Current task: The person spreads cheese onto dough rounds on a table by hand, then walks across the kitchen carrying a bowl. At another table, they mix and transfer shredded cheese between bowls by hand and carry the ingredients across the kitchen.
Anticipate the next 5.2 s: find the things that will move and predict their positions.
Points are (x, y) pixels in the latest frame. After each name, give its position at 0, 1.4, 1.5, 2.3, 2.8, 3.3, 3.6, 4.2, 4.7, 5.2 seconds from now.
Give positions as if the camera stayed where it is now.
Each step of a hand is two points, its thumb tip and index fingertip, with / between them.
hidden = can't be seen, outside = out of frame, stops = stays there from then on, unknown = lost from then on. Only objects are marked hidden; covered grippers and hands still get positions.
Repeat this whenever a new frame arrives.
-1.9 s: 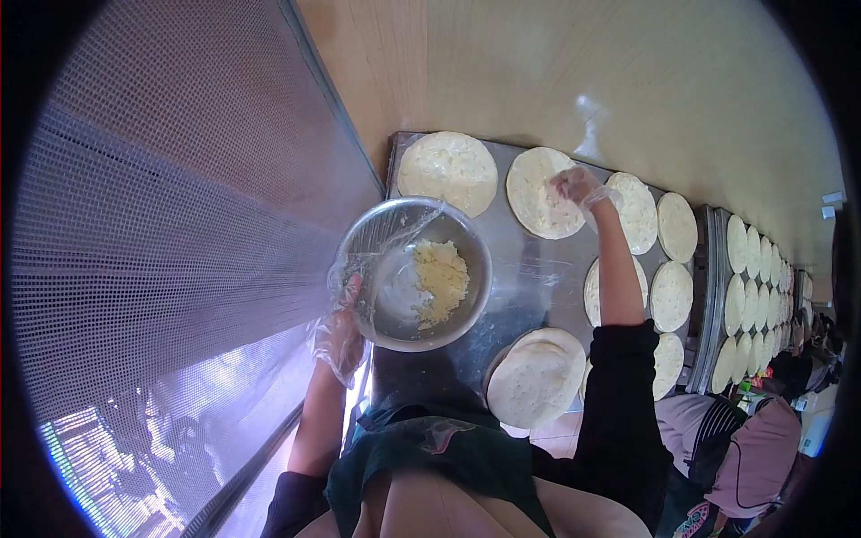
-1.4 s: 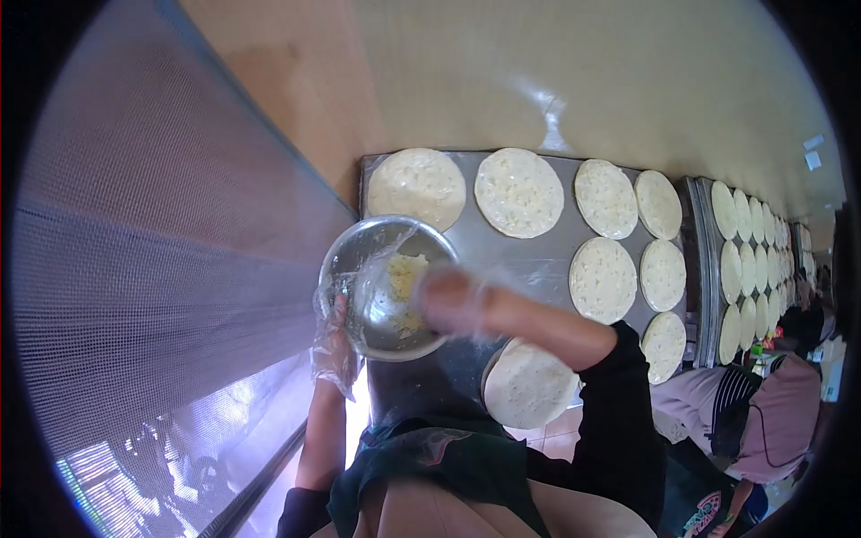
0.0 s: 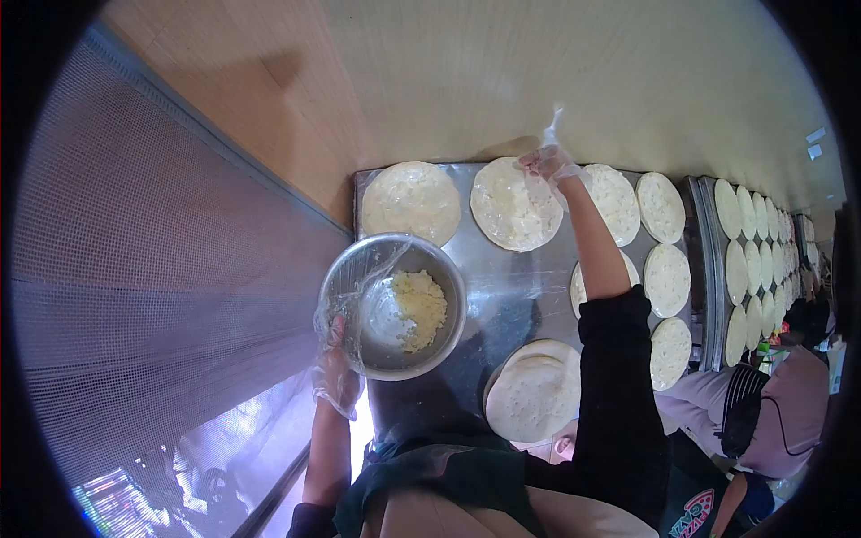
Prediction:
steel bowl of shredded cheese, partly covered with plastic wrap: (393, 305) (388, 306) (389, 307) (392, 323) (415, 455) (420, 491) (433, 496) (434, 498) (390, 459) (378, 429)
left hand: (340, 320)/(346, 310) (335, 321)/(340, 313) (335, 321)/(341, 313) (338, 327)/(340, 310) (379, 434)/(377, 407) (385, 492)/(397, 481) (393, 501)/(405, 484) (399, 502)/(406, 480) (347, 470)/(360, 443) (335, 444)/(346, 424)
right hand: (524, 159)/(523, 158) (535, 159)/(532, 156) (524, 156)/(522, 153) (433, 303)/(435, 286) (387, 484)/(380, 466) (399, 521)/(384, 507) (420, 534)/(405, 525) (422, 525)/(412, 512) (447, 462)/(442, 436) (538, 263)/(534, 259)

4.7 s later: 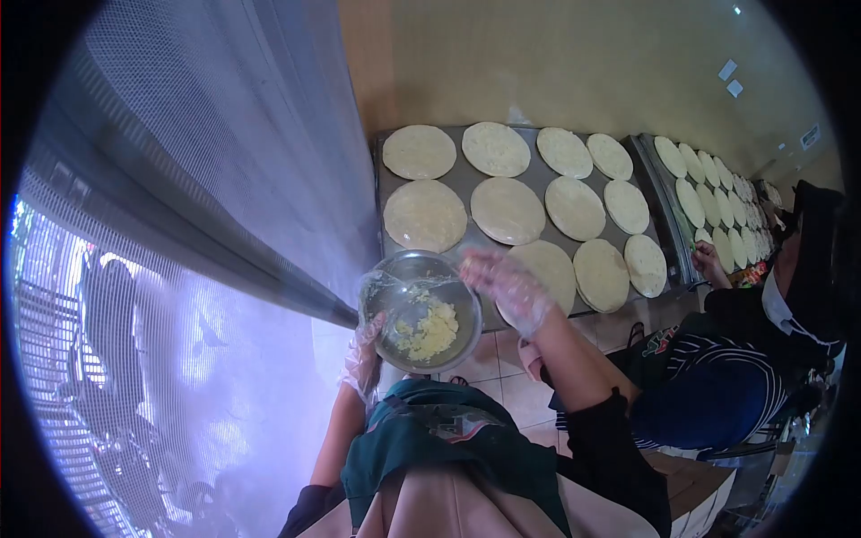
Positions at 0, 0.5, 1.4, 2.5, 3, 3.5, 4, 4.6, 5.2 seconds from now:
steel bowl of shredded cheese, partly covered with plastic wrap: (420, 311) (404, 295) (395, 287) (398, 286) (401, 281) (402, 280) (399, 281) (401, 281) (429, 277)
left hand: (380, 317)/(388, 310) (365, 305)/(371, 304) (358, 300)/(365, 300) (363, 299)/(365, 296) (367, 294)/(365, 290) (368, 295)/(367, 290) (367, 295)/(365, 294) (367, 296)/(369, 296) (385, 288)/(385, 289)
right hand: (477, 265)/(467, 254) (512, 182)/(509, 179) (486, 209)/(482, 208) (526, 227)/(528, 231) (543, 217)/(539, 217) (539, 196)/(534, 197) (530, 189)/(525, 187) (505, 174)/(500, 172) (431, 294)/(424, 293)

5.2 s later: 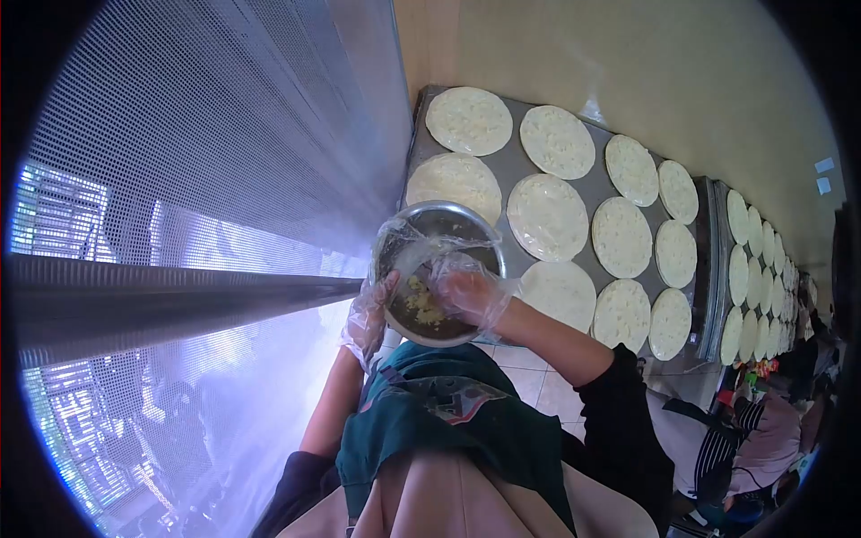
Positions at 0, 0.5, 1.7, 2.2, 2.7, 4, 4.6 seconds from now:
steel bowl of shredded cheese, partly covered with plastic wrap: (439, 273) (450, 300) (450, 272) (443, 272) stops
left hand: (386, 275)/(392, 268) (400, 286)/(410, 284) (406, 274)/(408, 274) (399, 275)/(404, 273) stops
right hand: (436, 291)/(431, 285) (435, 346)/(421, 338) (560, 188)/(559, 187) (550, 195)/(547, 197) (546, 210)/(547, 209) (572, 201)/(572, 202) (572, 221)/(567, 222)

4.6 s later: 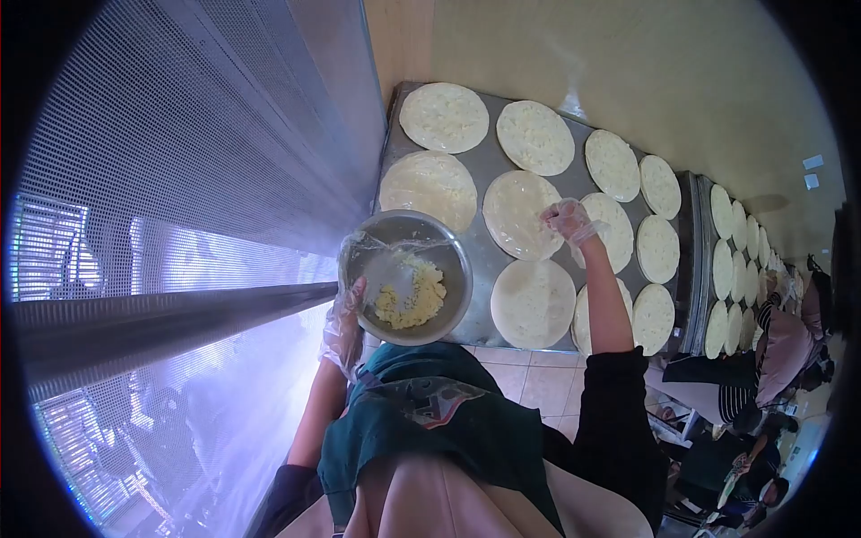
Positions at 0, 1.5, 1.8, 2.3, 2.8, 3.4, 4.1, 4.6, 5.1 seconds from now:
steel bowl of shredded cheese, partly covered with plastic wrap: (406, 277) (400, 281) (402, 281) (410, 281) (431, 306) (444, 289) (432, 288) stops
left hand: (358, 281)/(365, 276) (352, 287)/(363, 282) (353, 286)/(362, 280) (367, 285)/(368, 278) (389, 294)/(396, 289) (404, 283)/(403, 279) (390, 286)/(393, 283) stops
right hand: (550, 218)/(544, 219) (526, 213)/(518, 209) (554, 236)/(547, 235) (533, 234)/(531, 225) (427, 347)/(427, 344) (515, 271)/(502, 261) (559, 191)/(555, 190) (562, 183)/(556, 182) (528, 174)/(526, 171)

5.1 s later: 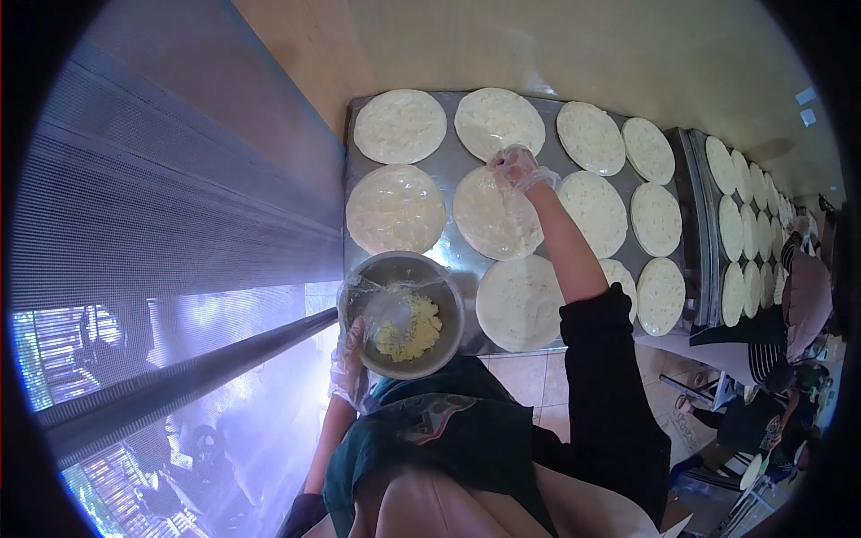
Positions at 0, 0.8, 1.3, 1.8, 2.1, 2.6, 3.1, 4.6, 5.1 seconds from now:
steel bowl of shredded cheese, partly covered with plastic wrap: (401, 315) (405, 316) (406, 319) (454, 359) (465, 387) (572, 485) (620, 504) outside (694, 529)
left hand: (356, 321)/(364, 313) (356, 322)/(366, 314) (358, 326)/(371, 316) (411, 341)/(417, 314) (440, 388)/(470, 357) unknown
right hand: (495, 169)/(493, 166) (546, 211)/(540, 209) (544, 222)/(547, 209) (480, 393)/(490, 371) (467, 428)/(470, 418) (549, 509)/(546, 503) (601, 524)/(595, 519) outside (683, 537)/(680, 536)

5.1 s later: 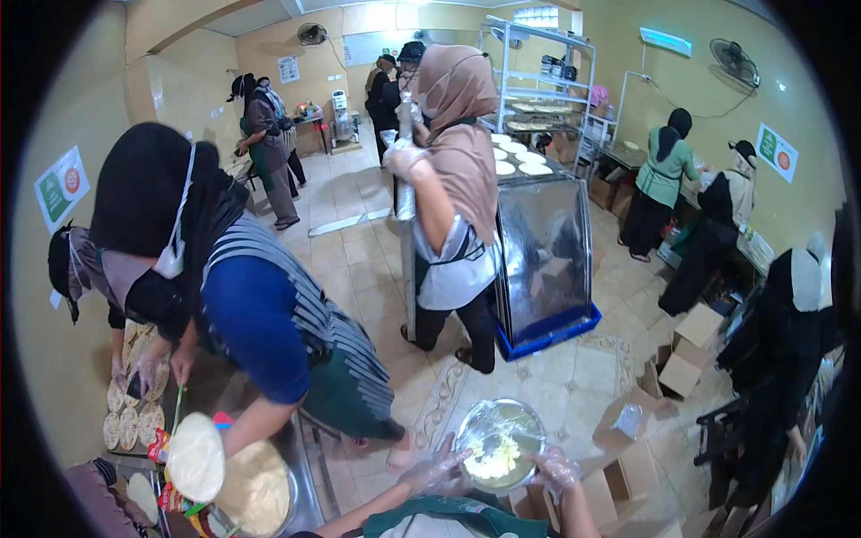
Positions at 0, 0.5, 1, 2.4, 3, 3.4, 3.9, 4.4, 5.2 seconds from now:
steel bowl of shredded cheese, partly covered with plastic wrap: (500, 445) (448, 310) (391, 241) (316, 166) (295, 159) (288, 159) (294, 154) (296, 150) (313, 134)
left hand: (467, 450)/(462, 441) (429, 330)/(431, 333) (375, 246)/(381, 257) (305, 167)/(310, 173) (286, 160)/(290, 163) (279, 159)/(282, 163) (286, 153)/(289, 158) (291, 153)/(289, 154) (306, 134)/(308, 137)
right hand: (532, 455)/(531, 456) (478, 300)/(478, 309) (434, 236)/(434, 243) (378, 219)/(379, 222) (335, 193)/(337, 195) (338, 200)/(341, 201) (326, 178)/(326, 181) (330, 169)/(331, 173) (335, 166)/(336, 167)

